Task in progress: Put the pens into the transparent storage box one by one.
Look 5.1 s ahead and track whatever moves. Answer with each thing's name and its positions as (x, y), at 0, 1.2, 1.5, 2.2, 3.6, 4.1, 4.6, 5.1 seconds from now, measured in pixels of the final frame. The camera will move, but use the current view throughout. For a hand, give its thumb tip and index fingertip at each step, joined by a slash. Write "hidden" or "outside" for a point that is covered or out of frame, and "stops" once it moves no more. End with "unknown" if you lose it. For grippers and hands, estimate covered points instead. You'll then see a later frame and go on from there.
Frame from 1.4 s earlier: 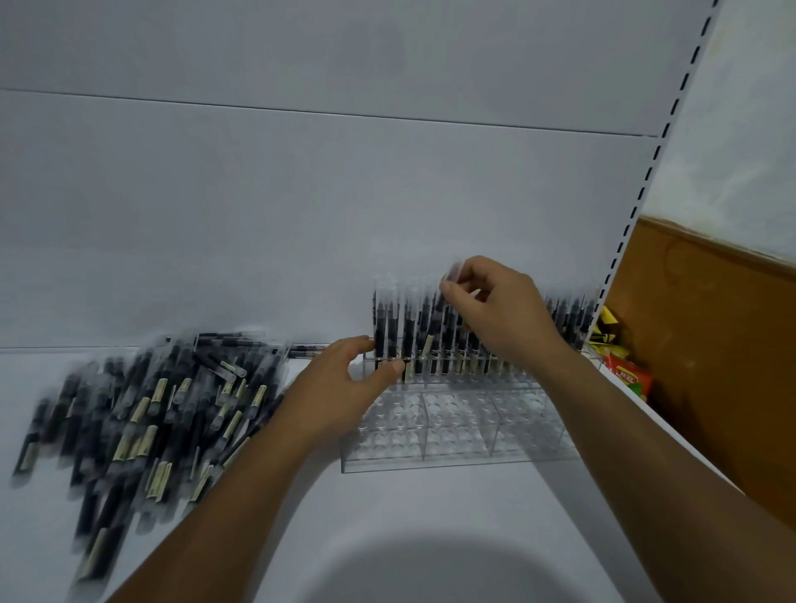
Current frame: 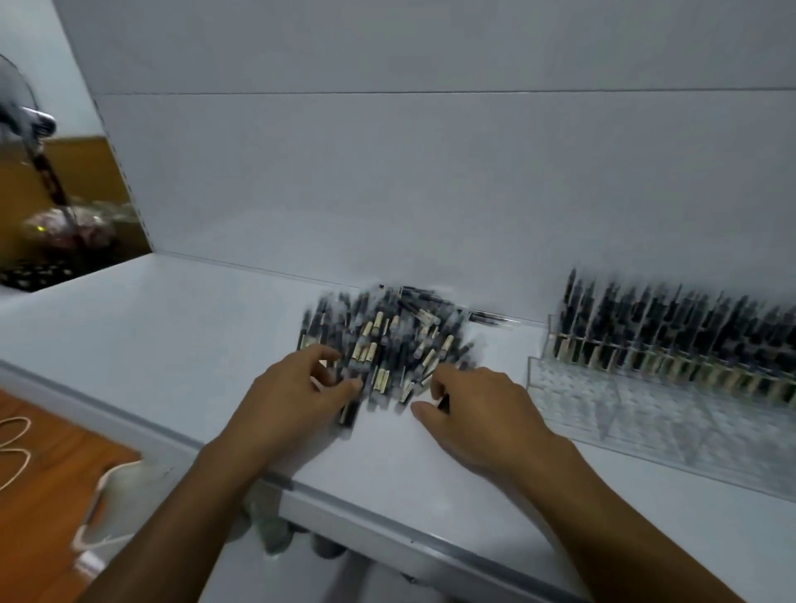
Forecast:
black pen with clear cap: hidden hidden (421, 375) (607, 272) (640, 324) hidden hidden hidden
black pen with clear cap: hidden hidden hidden (510, 266) (620, 287) (629, 301) (698, 289) (657, 328)
black pen with clear cap: hidden hidden hidden (517, 236) (630, 269) (638, 272) (645, 270) (651, 272)
left hand: (361, 376)/(345, 352) (380, 342)/(355, 342) (370, 338)/(362, 340) (503, 270)/(520, 263) (609, 301)/(625, 287) (618, 307)/(641, 298) stops
right hand: (409, 394)/(434, 396) (380, 366)/(390, 378) (402, 363)/(405, 354) (590, 293)/(587, 301) (623, 324)/(657, 342) (640, 282)/(623, 289) (699, 270)/(698, 280) (659, 326)/(668, 338)

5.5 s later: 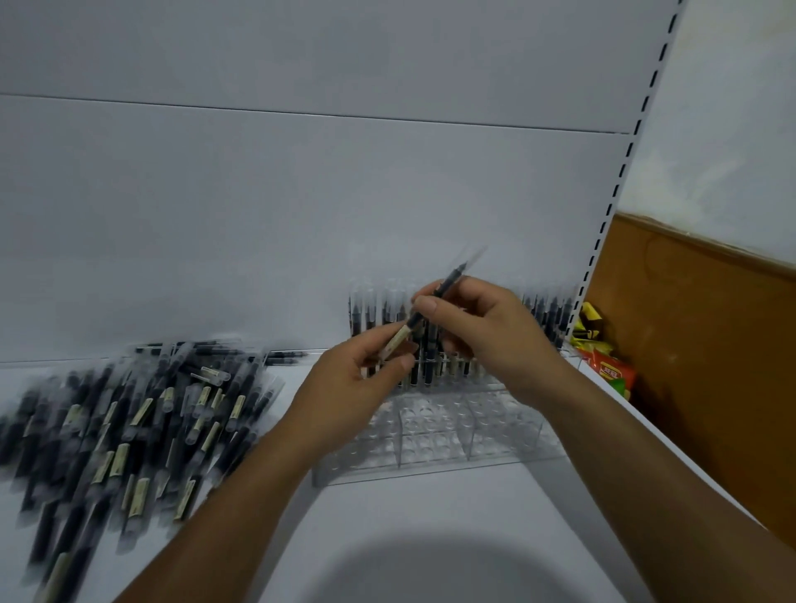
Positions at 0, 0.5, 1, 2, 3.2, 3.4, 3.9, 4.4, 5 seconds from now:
black pen with clear cap: (433, 302) (467, 299) (447, 346) hidden hidden hidden hidden hidden hidden
black pen with clear cap: hidden hidden hidden hidden hidden hidden (17, 388) (17, 379) (197, 284)
black pen with clear cap: hidden hidden hidden hidden hidden hidden outside outside (185, 298)
left hand: (412, 353)/(420, 318) (441, 390)/(435, 355) (442, 394)/(437, 368) (185, 407)/(188, 379) (187, 377)/(153, 389) (161, 372)/(154, 383) (19, 379)/(33, 364) (20, 383)/(30, 364) (231, 272)/(241, 277)
right hand: (424, 299)/(416, 299) (451, 296)/(461, 303) (435, 344)/(458, 349) (260, 386)/(263, 372) (149, 457)/(157, 425) (150, 456)/(152, 417) (139, 445)/(138, 396) (165, 393)/(147, 397) (302, 318)/(297, 295)

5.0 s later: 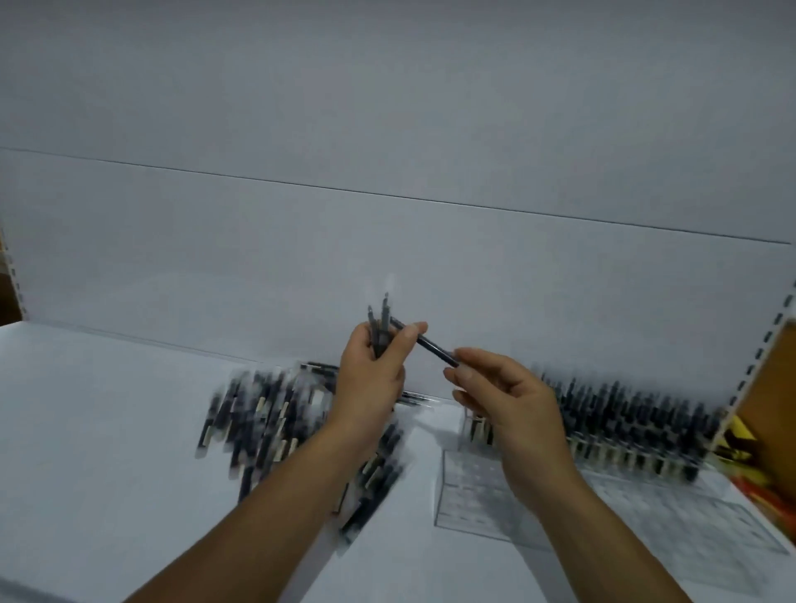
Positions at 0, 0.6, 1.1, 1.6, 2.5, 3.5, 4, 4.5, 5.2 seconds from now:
black pen with clear cap: (432, 348) (585, 406) (614, 388) (606, 395) (588, 422) hidden hidden hidden hidden
black pen with clear cap: (384, 328) (572, 373) (559, 381) (563, 388) (570, 395) (637, 396) (603, 425) hidden hidden
black pen with clear cap: (374, 337) (555, 375) (540, 383) (541, 389) (545, 396) (553, 405) (552, 408) (565, 412) (647, 401)
left hand: (412, 324)/(412, 328) (583, 383)/(586, 387) (558, 378)/(564, 395) (563, 388)/(568, 394) (571, 395)/(575, 400) (582, 409)/(587, 411) (584, 409)/(588, 409) (598, 421)/(599, 419) (580, 474)/(573, 438)
right hand: (457, 370)/(457, 351) (608, 367)/(594, 380) (628, 355)/(625, 360) (616, 366)/(614, 370) (593, 414)/(597, 422) (645, 363)/(645, 375) (607, 414)/(608, 418) (592, 381)/(585, 386) (654, 363)/(659, 368)

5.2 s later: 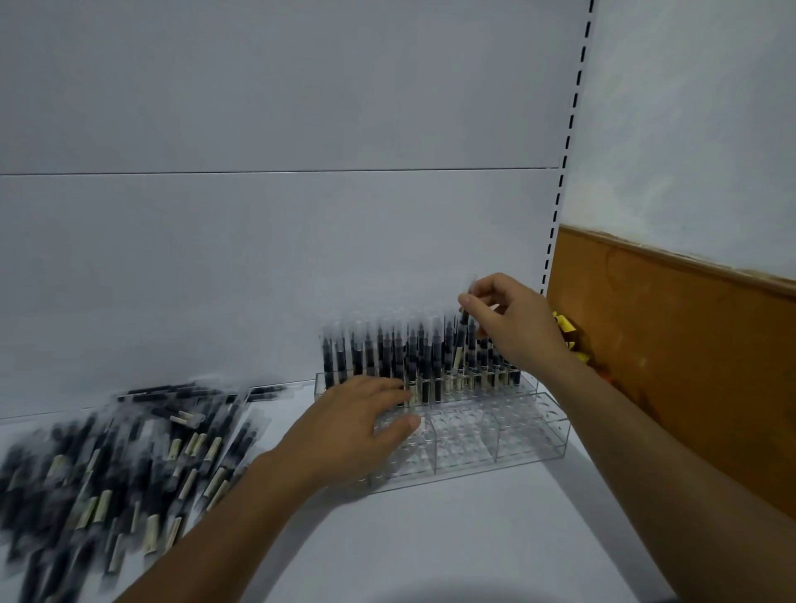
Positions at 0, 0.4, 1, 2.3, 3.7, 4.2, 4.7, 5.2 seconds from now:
black pen with clear cap: (464, 329) (465, 330) (451, 359) hidden hidden hidden hidden hidden
black pen with clear cap: hidden hidden hidden hidden (133, 435) (402, 338) (507, 307) (470, 336)
black pen with clear cap: hidden hidden hidden hidden (18, 416) (291, 323) (441, 304) (442, 317)
black pen with clear cap: hidden hidden hidden hidden (26, 462) (293, 361) (438, 332) (435, 344)
left hand: (417, 414)/(415, 381) (416, 415)/(414, 392) (418, 415)/(416, 395) (58, 528)/(47, 488) (44, 438)/(55, 426) (306, 351)/(310, 339) (451, 330)/(451, 317) (449, 343)/(448, 330)
right hand: (462, 294)/(469, 297) (463, 292)/(470, 297) (446, 338)/(456, 336) (101, 541)/(121, 488) (137, 463)/(133, 455) (397, 350)/(399, 343) (499, 314)/(503, 318) (462, 340)/(472, 340)

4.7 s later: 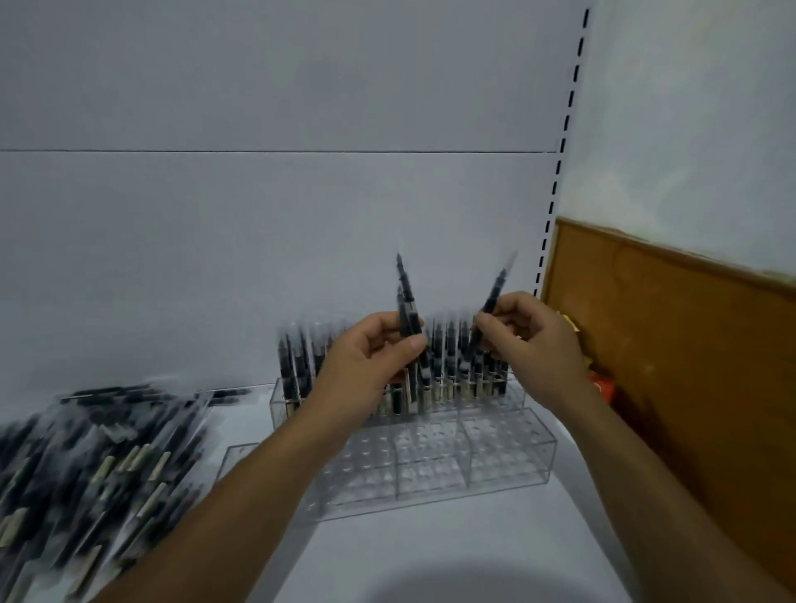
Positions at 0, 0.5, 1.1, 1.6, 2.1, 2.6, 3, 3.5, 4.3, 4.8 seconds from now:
black pen with clear cap: (489, 310) (448, 341) hidden hidden hidden hidden hidden hidden hidden hidden
black pen with clear cap: (410, 306) (412, 320) (428, 325) (481, 318) (445, 362) (448, 363) hidden hidden hidden hidden
black pen with clear cap: (405, 338) (404, 351) (414, 353) (416, 353) (422, 358) (422, 355) (426, 356) (512, 319) (473, 363) hidden
left hand: (420, 336)/(421, 320) (419, 351)/(418, 336) (432, 362)/(433, 338) (428, 359)/(432, 347) (433, 362)/(438, 351) (431, 359)/(437, 346) (434, 366)/(442, 354) (466, 412)/(462, 373) (470, 416)/(465, 396) (268, 444)/(281, 411)
right hand: (479, 318)/(484, 323) (438, 346)/(450, 346) (437, 342)/(433, 340) (472, 328)/(470, 332) (450, 353)/(458, 359) (446, 361)/(457, 368) (442, 344)/(434, 350) (519, 299)/(517, 309) (466, 354)/(473, 354) (331, 408)/(338, 404)

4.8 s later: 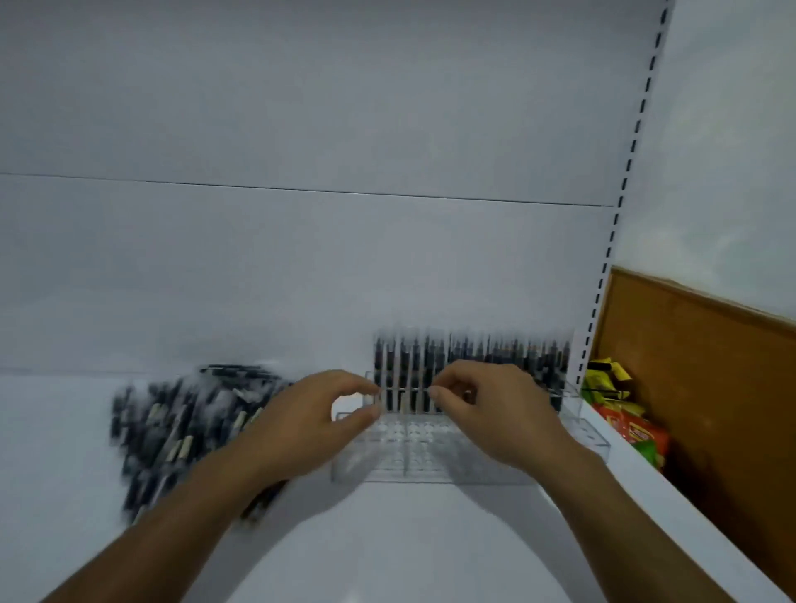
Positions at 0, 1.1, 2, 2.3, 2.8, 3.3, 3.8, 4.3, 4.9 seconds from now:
black pen with clear cap: hidden (317, 535) (345, 519) (387, 471) (566, 333) (570, 339) (552, 366) hidden hidden
black pen with clear cap: hidden hidden hidden (291, 408) (476, 307) (524, 327) (534, 336) (539, 343) (600, 334)
black pen with clear cap: hidden hidden hidden (255, 454) (449, 329) (497, 345) (500, 355) (505, 357) (508, 361)
left hand: (381, 404)/(385, 386) (285, 474)/(281, 452) (270, 442)/(267, 444) (282, 406)/(280, 424) (452, 328)/(461, 325) (498, 352)/(505, 345) (505, 360)/(509, 351) (507, 364)/(514, 356) (508, 369)/(516, 358)
right hand: (428, 385)/(429, 385) (275, 560)/(298, 560) (366, 519)/(349, 509) (402, 486)/(387, 479) (555, 339)/(560, 331) (566, 337)/(570, 331) (546, 362)/(552, 358) (546, 355)/(542, 357) (594, 336)/(590, 338)

